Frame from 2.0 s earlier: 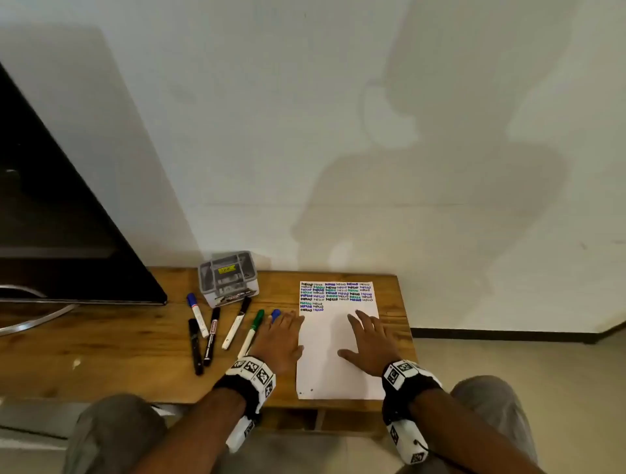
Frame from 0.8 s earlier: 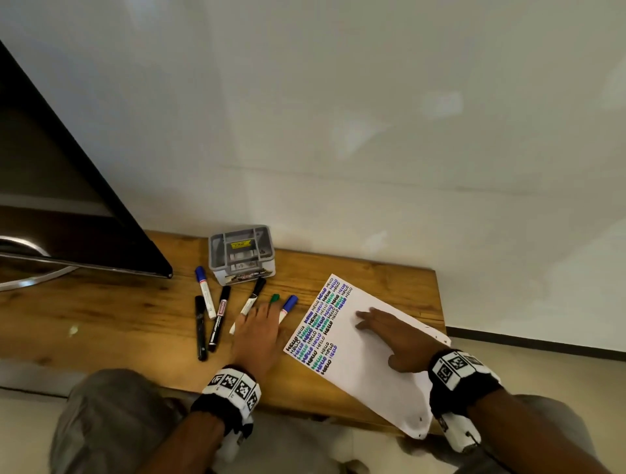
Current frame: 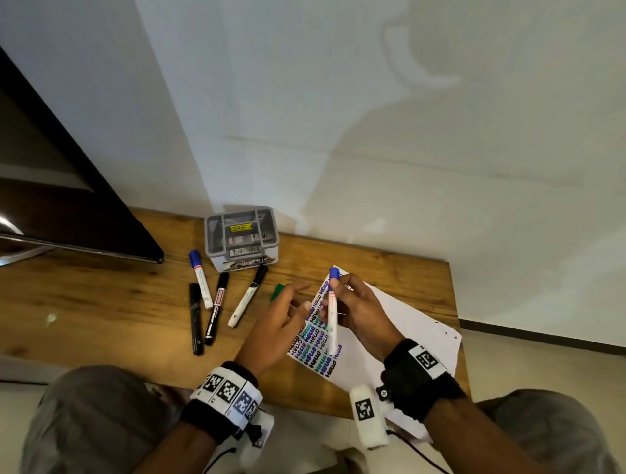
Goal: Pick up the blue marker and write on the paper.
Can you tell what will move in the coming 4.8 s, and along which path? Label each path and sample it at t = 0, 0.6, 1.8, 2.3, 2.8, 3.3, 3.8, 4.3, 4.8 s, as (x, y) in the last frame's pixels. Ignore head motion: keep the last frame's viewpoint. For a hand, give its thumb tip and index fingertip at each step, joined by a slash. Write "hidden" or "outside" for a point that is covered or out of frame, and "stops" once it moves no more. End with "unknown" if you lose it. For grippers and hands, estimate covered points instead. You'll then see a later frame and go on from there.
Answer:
blue marker with white barrel: (333, 313) (319, 313) (397, 258) (393, 301) (362, 330) stops
blue marker cap: (334, 278) (306, 307) (379, 273) stops
left hand: (311, 304)/(313, 282) (305, 308)/(305, 305) (318, 337)/(318, 309) (311, 337)/(317, 312) (308, 339)/(317, 313) (313, 339)/(315, 312) stops
right hand: (331, 282)/(332, 290) (309, 315)/(312, 309) (385, 259)/(389, 269) (389, 314)/(378, 278) (345, 335)/(339, 326) (335, 344)/(338, 338) (334, 346)/(338, 338) (335, 344)/(340, 337) (337, 342)/(344, 337)

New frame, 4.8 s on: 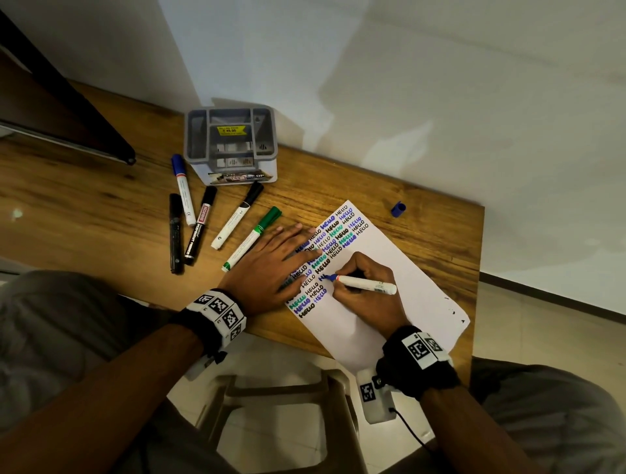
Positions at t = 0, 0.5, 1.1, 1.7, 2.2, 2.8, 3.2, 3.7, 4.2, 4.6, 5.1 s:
blue marker with white barrel: (361, 283) (364, 281) (364, 281) (368, 279) (430, 238) (411, 211) (388, 257) (346, 291) (353, 261) (333, 259) (320, 212)
blue marker cap: (398, 209) (398, 209) (398, 209) (398, 209) (398, 208) (399, 208) (344, 253) (297, 280) (285, 256) (287, 256) (293, 243)
left hand: (307, 277)/(318, 248) (307, 276)/(318, 249) (306, 277)/(317, 247) (306, 277)/(317, 248) (307, 272)/(320, 244) (306, 273)/(319, 244) (310, 270)/(319, 232) (298, 291)/(299, 275) (285, 266)/(288, 254) (285, 263)/(289, 256) (290, 260)/(281, 247)
right hand: (334, 282)/(342, 278) (335, 280)/(343, 275) (336, 277)/(345, 272) (339, 276)/(347, 271) (408, 217)/(402, 211) (395, 213)/(404, 192) (353, 257)/(365, 234) (308, 284)/(318, 259) (333, 254)/(331, 249) (313, 256)/(316, 253) (313, 208)/(303, 227)

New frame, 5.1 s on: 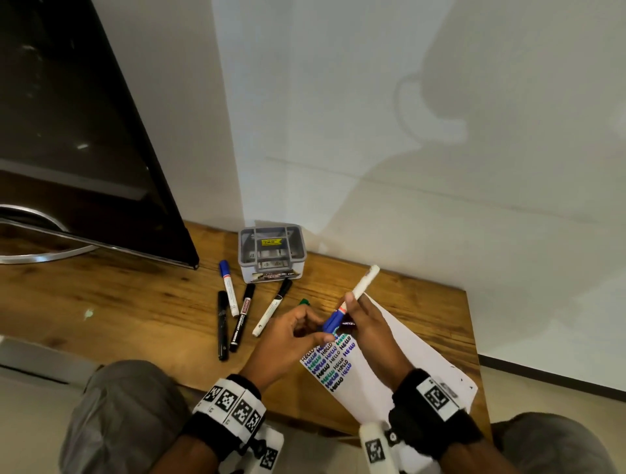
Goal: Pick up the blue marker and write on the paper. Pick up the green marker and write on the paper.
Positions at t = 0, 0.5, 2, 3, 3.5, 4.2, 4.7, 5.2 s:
blue marker with white barrel: (353, 296) (314, 236) (300, 257) stops
blue marker cap: (333, 322) hidden (304, 256) stops
green marker with white barrel: (303, 304) (287, 320) (312, 315) (327, 332) (348, 321) (418, 297) (410, 327) (386, 360)
green marker cap: (304, 302) (301, 307) (322, 291) (313, 324) (321, 327) hidden hidden (406, 309)
left hand: (331, 336)/(323, 326) (291, 321)/(289, 316) (312, 327)/(305, 327) (313, 332)/(315, 323) (320, 331)/(320, 323) (321, 346)/(328, 324) (319, 347)/(327, 324) (323, 353)/(332, 325)
right hand: (346, 295)/(338, 310) (313, 237)/(318, 234) (314, 310)/(315, 316) (316, 336)/(318, 331) (326, 328)/(333, 325) (401, 305)/(411, 304) (409, 324)/(403, 307) (365, 360)/(360, 348)

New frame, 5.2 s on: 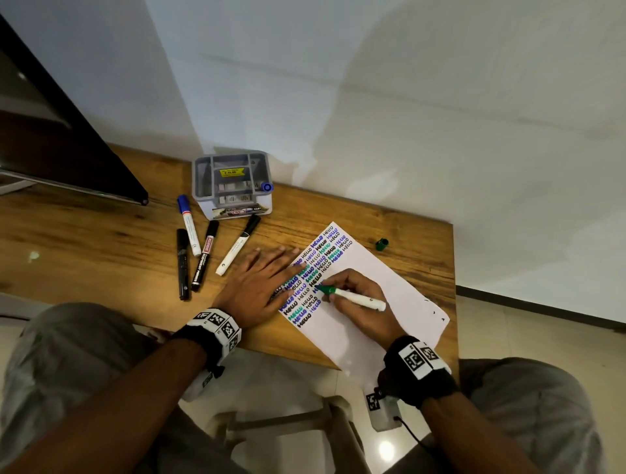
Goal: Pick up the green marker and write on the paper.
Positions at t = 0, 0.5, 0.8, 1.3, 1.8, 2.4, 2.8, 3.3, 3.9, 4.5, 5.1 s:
green marker with white barrel: (352, 297) (352, 291) (350, 292) (352, 292) (353, 292) (356, 290) (356, 291) (359, 289) (360, 286) (404, 239) (356, 259)
green marker cap: (381, 243) (381, 243) (381, 243) (381, 243) (381, 243) (381, 243) (381, 243) (381, 243) (381, 243) (381, 243) (316, 261)
left hand: (292, 290)/(302, 261) (293, 291)/(302, 262) (292, 291)/(302, 261) (293, 291)/(302, 262) (292, 290)/(301, 261) (292, 290)/(301, 260) (292, 290)/(301, 260) (292, 291)/(301, 261) (293, 290)/(302, 261) (292, 289)/(302, 260) (292, 279)/(295, 238)
right hand: (333, 297)/(328, 285) (327, 296)/(328, 290) (326, 297)/(328, 289) (328, 295)/(330, 288) (330, 295)/(333, 289) (332, 293)/(333, 284) (331, 293)/(333, 286) (335, 290)/(337, 283) (336, 288)/(337, 282) (376, 247)/(393, 220) (321, 267)/(336, 240)

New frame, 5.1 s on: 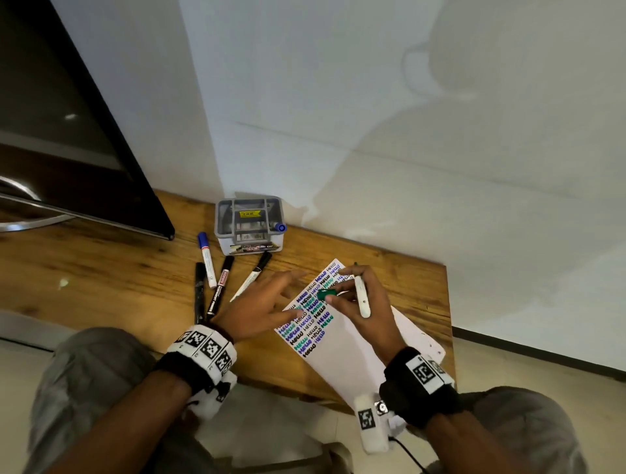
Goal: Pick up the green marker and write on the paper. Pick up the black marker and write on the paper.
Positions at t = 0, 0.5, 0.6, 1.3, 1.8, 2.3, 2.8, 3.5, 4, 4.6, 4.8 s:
green marker with white barrel: (361, 294) (344, 292) (347, 290) (321, 286) (320, 236) (295, 238) (291, 220) (282, 224) stops
green marker cap: (326, 294) (283, 301) (282, 297) (285, 292) (308, 267) (319, 239) (306, 215) (286, 216) stops
black marker with white barrel: (250, 279) (250, 279) (250, 279) (250, 279) (250, 279) (250, 279) (250, 279) (256, 275) (295, 289) (303, 301) (302, 302)
black marker cap: (264, 259) (264, 259) (264, 259) (264, 259) (264, 259) (264, 259) (264, 259) (268, 262) (309, 266) (288, 296) (286, 295)
left hand: (303, 311)/(306, 273) (288, 312)/(289, 298) (287, 308)/(288, 296) (281, 295)/(292, 290) (285, 290)/(291, 283) (266, 285)/(275, 283) (264, 285)/(271, 285) (246, 295)/(244, 280) (289, 315)/(285, 275) (282, 296)/(287, 292) (281, 295)/(284, 292)
right hand: (330, 300)/(343, 276) (323, 283)/(314, 272) (333, 280)/(315, 280) (304, 284)/(306, 290) (306, 247)/(300, 260) (299, 241)/(305, 236) (293, 222)/(297, 214) (306, 266)/(305, 261) (300, 278)/(294, 282) (287, 299)/(282, 301) (286, 297)/(282, 296)

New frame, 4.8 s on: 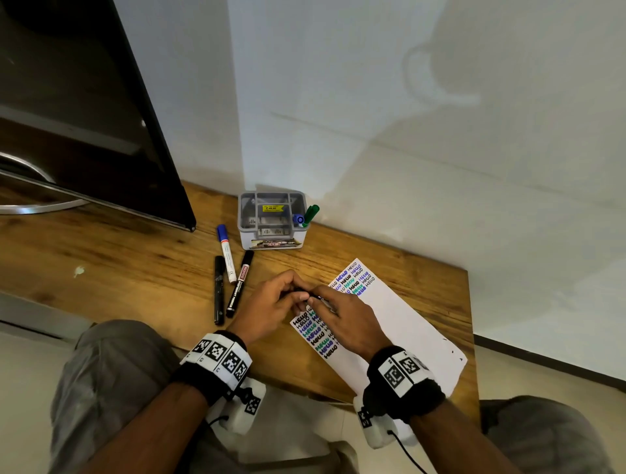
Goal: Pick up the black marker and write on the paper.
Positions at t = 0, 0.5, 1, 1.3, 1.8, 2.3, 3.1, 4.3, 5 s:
black marker with white barrel: (326, 303) (346, 289) (387, 273) (418, 270) (420, 263) (407, 315) (382, 332) stops
black marker cap: (308, 294) (303, 285) (369, 277) (405, 276) stops
left hand: (305, 294)/(308, 292) (298, 287)/(305, 277) (312, 318)/(322, 300) (305, 325)/(321, 306) (307, 325)/(325, 305) (314, 335)/(333, 319) stops
right hand: (311, 297)/(305, 295) (321, 294)/(327, 290) (366, 281)/(371, 276) (402, 279)/(405, 267) (424, 259)/(415, 247) (381, 308)/(376, 304) (358, 334)/(360, 327) (360, 332)/(363, 324) (363, 332)/(366, 325)

